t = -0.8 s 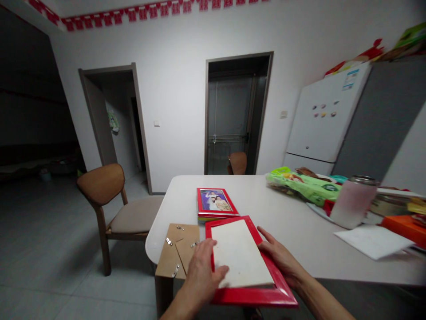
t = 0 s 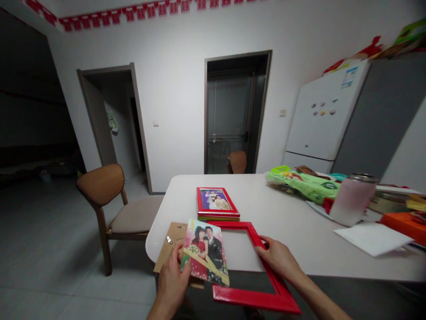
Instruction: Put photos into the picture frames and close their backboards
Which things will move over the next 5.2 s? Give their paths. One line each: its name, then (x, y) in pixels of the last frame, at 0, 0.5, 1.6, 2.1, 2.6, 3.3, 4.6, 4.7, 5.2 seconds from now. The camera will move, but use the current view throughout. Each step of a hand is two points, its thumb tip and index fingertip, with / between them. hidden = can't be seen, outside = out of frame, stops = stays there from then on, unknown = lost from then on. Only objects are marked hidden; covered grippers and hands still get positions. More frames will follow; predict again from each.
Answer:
red picture frame: (245, 262) (246, 262) (243, 264) (243, 264) (243, 261) (238, 257) stops
brown frame backboard: (176, 249) (176, 249) (176, 249) (176, 249) (176, 249) (176, 249) (238, 256) stops
photo of couple with red dress: (206, 252) (210, 255) (234, 245) (241, 253) (239, 257) (236, 254) hidden hidden hidden
left hand: (186, 259)/(185, 243) (188, 267)/(190, 252) (216, 251)/(211, 233) (225, 286)/(222, 257) (237, 295)/(229, 266) (230, 309)/(238, 293) (240, 293)/(232, 263) (240, 291)/(234, 267) (244, 313)/(231, 269)
right hand: (259, 244)/(256, 236) (252, 242)/(250, 233) (246, 238)/(237, 232) (252, 240)/(242, 233) (250, 245)/(246, 233) (248, 276)/(241, 257) (269, 284)/(252, 261) (267, 282)/(252, 260) (252, 254)/(246, 245)

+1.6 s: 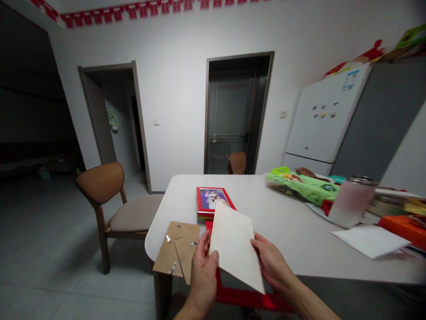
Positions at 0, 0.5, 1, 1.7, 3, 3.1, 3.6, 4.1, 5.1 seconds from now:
red picture frame: (243, 267) (243, 267) (242, 261) (238, 257) (239, 260) (238, 259) (238, 257) (240, 257) (236, 257)
brown frame backboard: (178, 249) (178, 249) (178, 249) (178, 249) (238, 256) stops
photo of couple with red dress: (234, 245) (241, 254) (238, 257) (235, 255) hidden hidden hidden hidden hidden
left hand: (216, 251)/(211, 233) (225, 286)/(222, 257) (237, 295)/(229, 266) (229, 308)/(237, 293) (240, 293)/(232, 263) (239, 291)/(234, 267) (243, 312)/(230, 269) (241, 305)/(228, 264) (233, 304)/(223, 259)
right hand: (246, 239)/(237, 232) (252, 240)/(242, 233) (249, 245)/(246, 234) (247, 277)/(241, 257) (268, 285)/(252, 261) (266, 283)/(251, 260) (251, 255)/(246, 246) (250, 255)/(246, 249) (251, 283)/(235, 282)

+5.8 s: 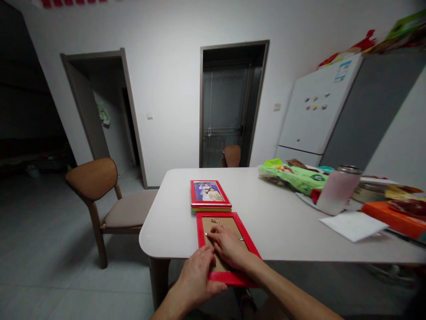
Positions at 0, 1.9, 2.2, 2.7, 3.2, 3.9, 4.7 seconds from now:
red picture frame: (227, 246) (238, 235) (255, 225) (283, 225) stops
brown frame backboard: (226, 244) (236, 233) (242, 222) hidden hidden hidden hidden
photo of couple with red dress: hidden hidden (259, 221) (282, 223) stops
red picture frame: (210, 193) (210, 193) (210, 193) (210, 193) (210, 193) (207, 208) (222, 252)
purple wedding photo: (209, 192) (209, 192) (209, 192) (209, 192) (209, 192) (208, 207) hidden
left hand: (224, 291)/(216, 250) (250, 258)/(253, 230) (253, 233)/(230, 203) (274, 251)/(266, 231) (237, 231)/(229, 217) (203, 214)/(202, 210) (250, 287)/(251, 270)
right hand: (213, 241)/(207, 239) (249, 238)/(234, 239) (263, 234)/(257, 223) (301, 224)/(296, 220) (254, 210)/(251, 204) (211, 224)/(209, 210) (241, 242)/(235, 231)

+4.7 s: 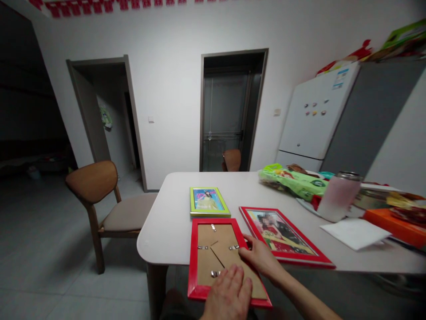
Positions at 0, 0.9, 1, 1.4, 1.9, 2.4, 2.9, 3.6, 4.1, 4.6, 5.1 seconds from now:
red picture frame: (222, 259) (221, 258) (221, 258) (223, 257) (223, 258) (221, 256) (221, 254) (226, 254) (226, 254) (230, 248) (229, 252)
brown frame backboard: (221, 257) (220, 256) (220, 256) (220, 256) (220, 256) (220, 256) (219, 252) (175, 242) (175, 249) (165, 248) (165, 248)
purple wedding photo: hidden hidden hidden hidden hidden hidden hidden (223, 250) (223, 250) (224, 242) (190, 240)
left hand: (250, 297)/(251, 279) (196, 257)/(195, 238) (195, 257)/(195, 238) (195, 256)/(196, 238) (197, 258)/(197, 239) (196, 257)/(197, 238) (198, 252)/(197, 236) (163, 233)/(163, 237) (158, 241)/(155, 232) (241, 277)/(229, 241) (174, 246)/(173, 228)
right hand: (241, 249)/(234, 237) (234, 244)/(231, 242) (232, 243)/(228, 238) (199, 242)/(199, 244) (213, 230)/(211, 228) (218, 277)/(213, 269) (231, 265)/(224, 248) (222, 244)/(220, 234) (241, 244)/(239, 230) (238, 234)/(242, 217) (245, 239)/(245, 227)

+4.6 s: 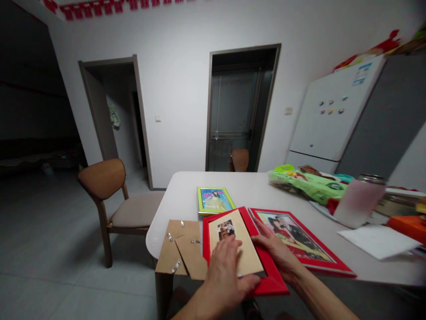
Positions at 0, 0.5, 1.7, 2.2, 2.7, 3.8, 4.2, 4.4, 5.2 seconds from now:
brown frame backboard: (182, 247) (182, 247) (182, 247) (182, 247) (182, 247) (182, 247) (182, 247) (181, 246) (236, 252)
purple wedding photo: (234, 243) (199, 239) (201, 247) (209, 222) (243, 252) (236, 250) (235, 251) (238, 251) hidden
left hand: (254, 279)/(240, 242) (184, 245)/(183, 226) (203, 277)/(202, 253) (204, 238)/(206, 225) (217, 274)/(212, 248) (223, 285)/(220, 262) (194, 289)/(195, 255) (168, 273)/(171, 248) (234, 285)/(229, 260)
right hand: (250, 236)/(254, 218) (256, 241)/(255, 229) (214, 247)/(211, 246) (220, 227)/(216, 224) (252, 239)/(242, 229) (242, 238)/(241, 232) (232, 241)/(232, 231) (197, 258)/(198, 245) (258, 273)/(244, 252)

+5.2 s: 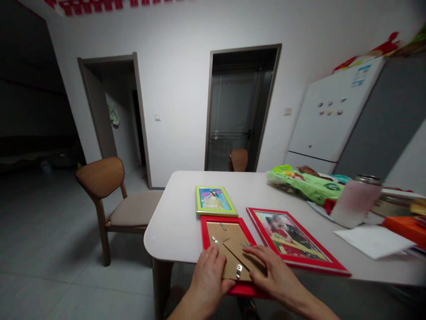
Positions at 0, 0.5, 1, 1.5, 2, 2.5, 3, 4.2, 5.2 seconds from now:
red picture frame: (235, 253) (236, 253) (236, 254) (238, 256) (235, 255) (237, 255) (237, 256) (253, 236) (287, 232)
brown frame backboard: (233, 251) (235, 252) (235, 252) (235, 252) (235, 252) (235, 252) (235, 252) (251, 233) hidden
left hand: (231, 284)/(227, 259) (236, 300)/(226, 260) (233, 301)/(224, 268) (232, 301)/(222, 258) (234, 301)/(225, 265) (232, 302)/(222, 257) (231, 303)/(224, 272) (256, 277)/(253, 265) (260, 247)/(249, 228)
right hand: (255, 272)/(242, 251) (250, 249)/(244, 241) (249, 241)/(243, 242) (255, 249)/(248, 250) (243, 284)/(233, 286) (223, 245)/(217, 245) (223, 235)/(221, 235) (247, 249)/(236, 247) (302, 225)/(299, 219)

